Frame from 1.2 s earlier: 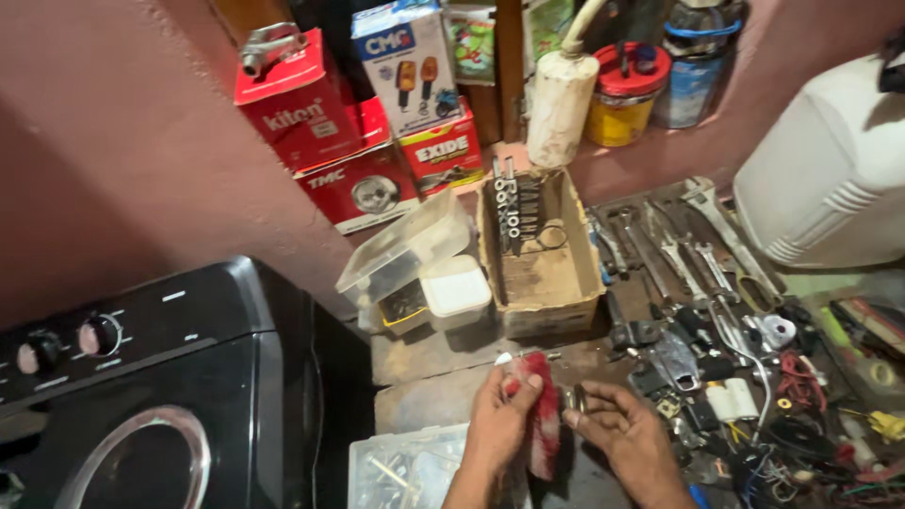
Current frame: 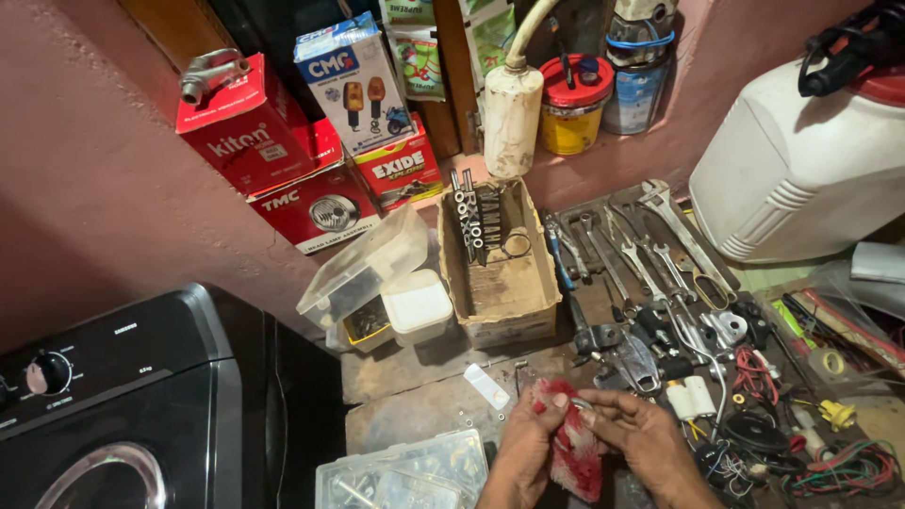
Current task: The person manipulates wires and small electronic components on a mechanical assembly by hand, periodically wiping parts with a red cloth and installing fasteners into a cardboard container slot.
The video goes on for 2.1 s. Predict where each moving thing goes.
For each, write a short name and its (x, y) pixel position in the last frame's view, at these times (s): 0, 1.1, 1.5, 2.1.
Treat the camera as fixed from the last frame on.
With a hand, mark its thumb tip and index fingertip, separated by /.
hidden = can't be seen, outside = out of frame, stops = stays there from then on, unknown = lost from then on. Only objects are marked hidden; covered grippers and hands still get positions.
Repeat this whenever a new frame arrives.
red and white cloth: (571, 441) (551, 437) (539, 431) (454, 409)
small round metal part: (581, 407) (608, 406) stops
left hand: (562, 397)/(562, 385) (538, 394)/(529, 388) (526, 392)/(523, 388) (442, 382)/(435, 379)
right hand: (590, 419)/(582, 397) (611, 405)/(607, 391) (610, 400)/(603, 381) (518, 375)/(512, 359)

